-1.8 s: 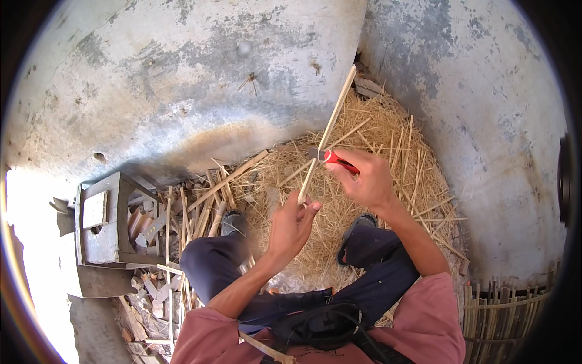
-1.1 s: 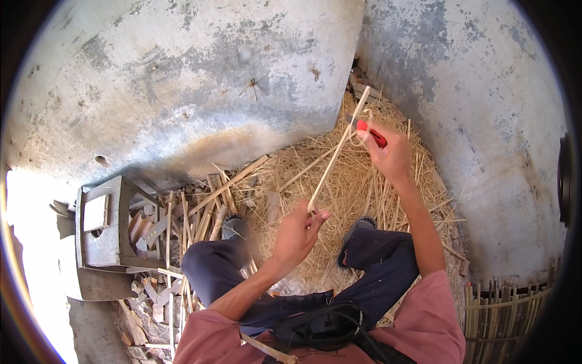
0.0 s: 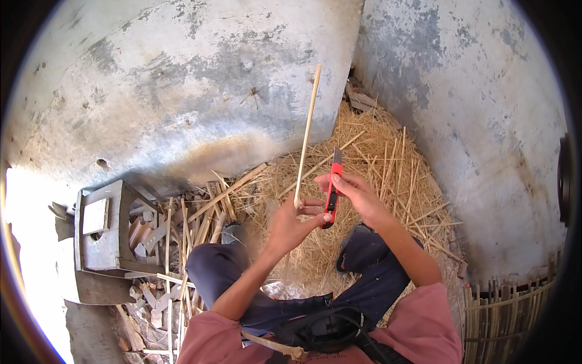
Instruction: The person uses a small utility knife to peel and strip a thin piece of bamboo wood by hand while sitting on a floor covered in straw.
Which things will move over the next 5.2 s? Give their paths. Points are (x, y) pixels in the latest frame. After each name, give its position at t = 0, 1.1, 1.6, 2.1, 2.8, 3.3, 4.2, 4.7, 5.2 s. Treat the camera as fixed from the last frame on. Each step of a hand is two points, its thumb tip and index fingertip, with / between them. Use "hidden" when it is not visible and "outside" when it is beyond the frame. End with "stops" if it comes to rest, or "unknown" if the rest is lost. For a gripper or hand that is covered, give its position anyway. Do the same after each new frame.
pale bamboo strip: (305, 153) (311, 174) (315, 154) (297, 135) (303, 146) (309, 153) (303, 162) (305, 161) (323, 174)
red utility knife: (334, 189) (379, 202) (346, 178) (319, 153) (330, 166) (319, 190) (313, 191) (316, 188) (358, 154)
left hand: (329, 213)/(311, 204) (323, 199)/(328, 214) (305, 176)/(322, 193) (299, 170)/(302, 173) (310, 189)/(301, 182) (321, 204)/(306, 186) (315, 197)/(304, 191) (316, 193)/(306, 193) (323, 208)/(312, 210)
right hand: (334, 176)/(318, 180) (384, 193)/(372, 179) (345, 170)/(334, 161) (314, 150)/(305, 142) (322, 176)/(322, 161) (317, 199)/(314, 183) (310, 200)/(311, 185) (313, 195)/(316, 180) (352, 155)/(351, 150)

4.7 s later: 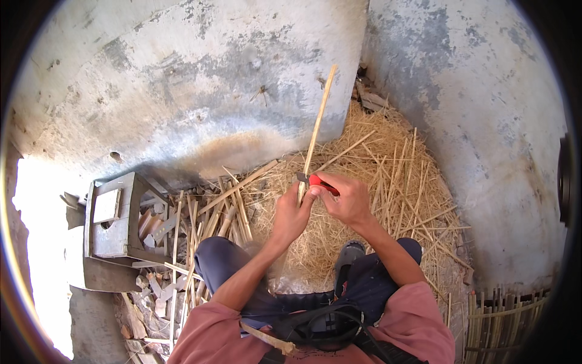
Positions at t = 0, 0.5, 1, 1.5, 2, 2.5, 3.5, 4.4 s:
pale bamboo strip: (309, 157) (327, 170) (327, 186) (314, 170) (307, 170) (311, 172) (309, 172) (307, 169)
red utility knife: (318, 182) (361, 150) (378, 142) (381, 152) (318, 202) (317, 203) (315, 199) (315, 192)
left hand: (318, 188)/(310, 188) (325, 203)/(315, 205) (320, 215)/(308, 218) (310, 203)/(305, 202) (320, 214)/(311, 195) (320, 213)/(312, 206) (317, 204)/(304, 202) (318, 200)/(307, 195)
right hand: (315, 189)/(318, 175) (354, 151)/(354, 147) (371, 142)/(375, 139) (379, 153)/(381, 155) (317, 210)/(317, 197) (318, 211)/(316, 199) (311, 207)/(315, 194) (314, 199)/(315, 186)

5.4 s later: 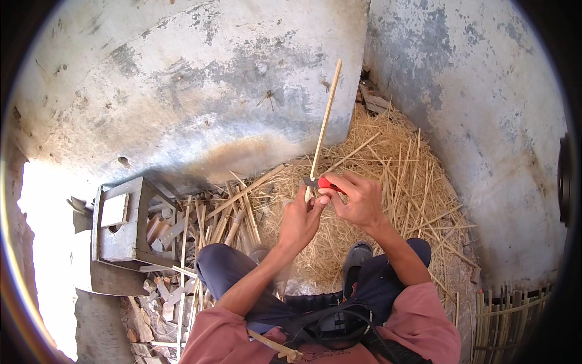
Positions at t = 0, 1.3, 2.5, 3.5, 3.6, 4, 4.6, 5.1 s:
pale bamboo strip: (316, 162) (323, 180) (338, 180) (311, 203) (310, 202) (309, 205) (310, 203) (334, 190)
red utility knife: (325, 184) (378, 158) (364, 183) (337, 213) (335, 214) (337, 212) (337, 210) (367, 187)
left hand: (329, 197)/(314, 192) (313, 190)/(326, 210) (326, 214)/(326, 203) (307, 205)/(306, 202) (306, 205)/(305, 202) (303, 197)/(301, 196) (300, 198)/(299, 193) (325, 218)/(329, 209)
right hand: (327, 186)/(328, 174) (369, 142)/(361, 150) (337, 190)/(341, 185) (314, 219)/(323, 213) (314, 221)/(322, 214) (317, 216)/(325, 212) (318, 215)/(325, 210) (348, 183)/(347, 176)

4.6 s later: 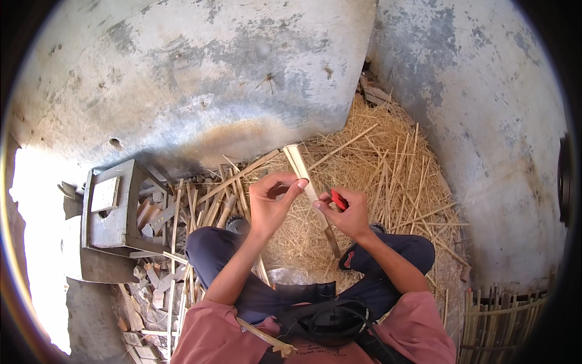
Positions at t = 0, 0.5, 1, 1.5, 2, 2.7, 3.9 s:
pale bamboo strip: (310, 190) (334, 178) (317, 166) (322, 164) (321, 165) (329, 174) (325, 170)
red utility knife: (337, 198) (369, 176) (333, 187) (329, 188) (325, 191) (326, 195) (329, 189)
left hand: (300, 184)/(299, 179) (324, 206)/(328, 197) (321, 200)/(317, 183) (320, 196)/(317, 179) (315, 196)/(311, 191) (317, 199)/(317, 200) (320, 194)/(314, 187)
right hand: (317, 203)/(324, 198) (350, 171)/(349, 164) (331, 191)/(336, 180) (327, 196)/(332, 184) (327, 200)/(327, 187) (327, 203)/(326, 199) (329, 198)/(328, 193)

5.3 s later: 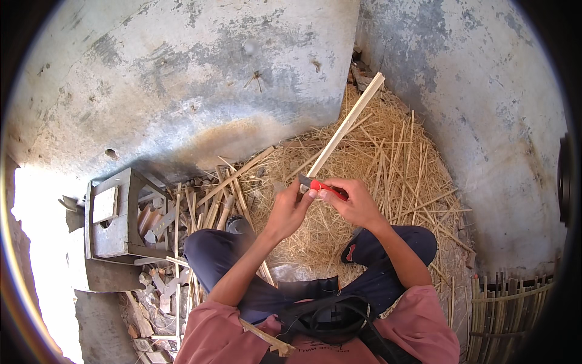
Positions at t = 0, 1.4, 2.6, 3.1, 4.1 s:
pale bamboo strip: (319, 164) (320, 171) (317, 174) (320, 179) (301, 167)
red utility knife: (320, 186) (321, 185) (354, 155) (387, 137) (358, 163)
left hand: (315, 190)/(311, 184) (316, 188)/(309, 187) (319, 186)/(306, 198) (321, 188)/(307, 198) (309, 185)/(305, 186)
right hand: (322, 194)/(320, 187) (322, 191)/(321, 185) (355, 158)/(355, 152) (385, 142)/(384, 138) (357, 168)/(360, 167)

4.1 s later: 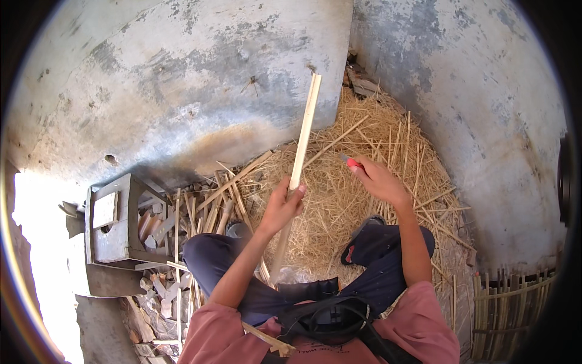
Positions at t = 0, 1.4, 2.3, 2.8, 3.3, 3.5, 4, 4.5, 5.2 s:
pale bamboo strip: (297, 170) (307, 167) (306, 163) (311, 173) (314, 171) (309, 164) (298, 168) (296, 162) (302, 159)
red utility knife: (354, 164) (314, 186) (316, 180) (347, 149) (364, 121) (357, 113) (387, 134) (324, 167) (315, 186)
left hand: (306, 188)/(302, 189) (313, 191)/(302, 186) (315, 186)/(296, 189) (316, 191)/(298, 195) (316, 189)/(301, 195) (311, 183)/(297, 188) (308, 190)/(296, 187) (312, 191)/(294, 179) (312, 192)/(300, 184)
right hand: (353, 169)/(355, 168) (313, 194)/(313, 184) (316, 185)/(317, 175) (341, 151)/(344, 145) (360, 123)/(361, 118) (355, 113)/(355, 110) (384, 131)/(389, 134) (321, 174)/(320, 166) (313, 194)/(314, 182)

